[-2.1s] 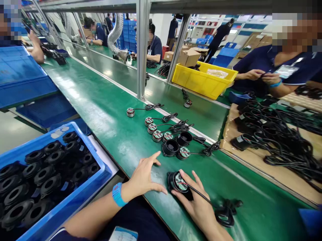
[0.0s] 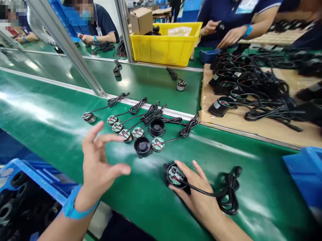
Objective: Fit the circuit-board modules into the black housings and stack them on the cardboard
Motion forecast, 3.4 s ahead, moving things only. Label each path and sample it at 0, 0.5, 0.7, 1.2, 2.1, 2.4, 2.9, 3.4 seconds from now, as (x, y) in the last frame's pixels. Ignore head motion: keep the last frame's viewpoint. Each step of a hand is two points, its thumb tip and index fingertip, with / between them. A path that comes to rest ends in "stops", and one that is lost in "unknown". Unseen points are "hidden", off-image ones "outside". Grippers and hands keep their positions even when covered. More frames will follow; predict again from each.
black housing with fitted circuit board and cable: (176, 175) (245, 132) (239, 113) (236, 112) stops
round circuit-board module with cable: (181, 85) (181, 85) (189, 85) (197, 84) (184, 208) (167, 200) stops
left hand: (132, 167)/(105, 122) (181, 94)/(177, 77) (191, 91)/(191, 80) (205, 85)/(203, 80) outside/(183, 167) (170, 222)/(169, 191) (170, 223)/(170, 194) (151, 174)/(137, 137)
right hand: (173, 182)/(177, 162) (235, 134)/(256, 119) (236, 113)/(254, 101) (224, 143)/(230, 132) outside/(193, 180) (171, 222)/(174, 199) (173, 214)/(174, 204) (163, 218)/(162, 192)

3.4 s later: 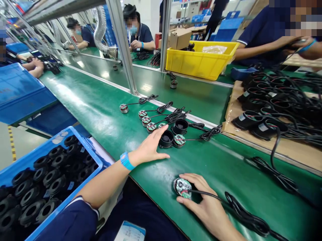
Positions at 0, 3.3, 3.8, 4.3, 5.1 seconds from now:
round circuit-board module with cable: (183, 188) (213, 172) (198, 168) (206, 163) (222, 165)
black cylindrical housing: (167, 139) (204, 171) (195, 171) (202, 166) (215, 169)
round circuit-board module with cable: (174, 84) (174, 84) (174, 84) (174, 84) (239, 88)
right hand: (177, 197)/(179, 177) (196, 170)/(207, 154) (193, 171)/(202, 156) (202, 170)/(213, 156) (211, 174)/(230, 158)

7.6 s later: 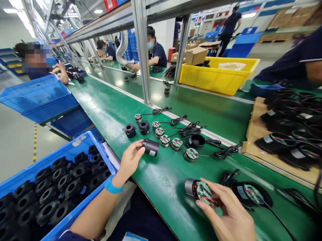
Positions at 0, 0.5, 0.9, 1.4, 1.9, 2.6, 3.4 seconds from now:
round circuit-board module with cable: (202, 192) (206, 197) (189, 187) (174, 182) (186, 195) (228, 222) (196, 179)
black cylindrical housing: (150, 147) (186, 186) (182, 185) (172, 183) (184, 195) (213, 206) (196, 181)
left hand: (146, 148)/(146, 146) (177, 186)/(185, 185) (179, 200)/(174, 171) (185, 204)/(177, 170) (197, 227)/(191, 186) (182, 210)/(171, 164) outside
right hand: (198, 199)/(201, 183) (201, 206)/(209, 185) (188, 196)/(193, 182) (210, 217)/(214, 216) unknown

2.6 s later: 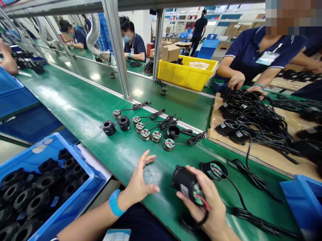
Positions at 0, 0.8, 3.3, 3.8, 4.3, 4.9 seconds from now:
round circuit-board module with cable: (198, 193) (175, 165) (228, 167) stops
black cylindrical housing: (187, 184) (176, 168) (225, 168) stops
round circuit-board module with cable: (164, 90) (164, 90) (164, 90) (206, 96) (212, 93) (193, 181)
left hand: (161, 194)/(151, 156) (189, 229)/(200, 216) (224, 158)/(218, 140) (203, 102)/(200, 97) (211, 98)/(208, 89) (178, 190)/(200, 155)
right hand: (177, 186)/(185, 169) (175, 177)/(182, 158) unknown

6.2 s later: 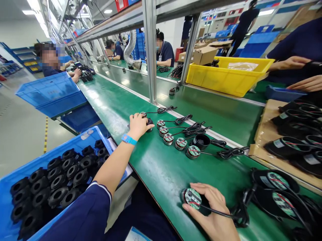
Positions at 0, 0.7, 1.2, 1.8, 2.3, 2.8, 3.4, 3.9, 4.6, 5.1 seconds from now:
black cylindrical housing: (147, 124) (201, 198) (197, 198) (201, 196) (203, 194) (202, 193) (211, 191) (213, 192) (217, 193) (209, 188)
round circuit-board module with cable: (192, 198) (253, 220) (209, 201) (206, 195) (207, 193) (205, 191) (215, 190) (219, 192) (223, 195) (211, 187)
round circuit-board module with cable: (172, 92) (172, 92) (172, 92) (172, 92) (172, 92) (172, 92) (172, 92) (205, 100) (225, 91) (167, 162)
left hand: (155, 124)/(148, 124) (195, 212)/(196, 198) (197, 233)/(179, 210) (189, 208)/(181, 198) (177, 188)/(176, 188) (175, 185)/(175, 187) (208, 109)/(202, 98) (212, 103)/(211, 98) (237, 91)/(248, 80) (168, 168)/(180, 155)
right hand: (184, 204)/(192, 190) (233, 218)/(233, 196) (195, 204)/(201, 189) (194, 200)/(203, 188) (196, 196)/(206, 185) (198, 201)/(209, 185) (203, 196)/(217, 178) unknown

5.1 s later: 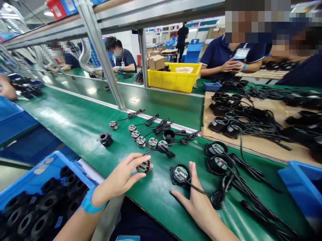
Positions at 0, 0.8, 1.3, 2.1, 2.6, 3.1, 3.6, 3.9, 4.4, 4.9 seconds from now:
black cylindrical housing: (106, 140) (106, 140) (131, 157) (167, 199) (160, 199) (157, 197) (161, 197) (169, 215) (168, 207) (165, 204)
round circuit-board module with cable: (144, 166) (126, 185) (145, 192) (191, 207) (161, 199) (154, 197) (155, 198) (166, 215) (164, 208) (161, 204)
left hand: (143, 173)/(150, 157) (115, 143)/(104, 132) (131, 168)/(127, 145) (160, 199)/(160, 202) (164, 213)/(154, 192) (162, 211)/(160, 185) (165, 215)/(160, 184) (169, 231)/(171, 200) (151, 208)/(145, 163) (150, 202)/(143, 162)
right hand: (178, 188)/(195, 165) (129, 191)/(135, 176) unknown

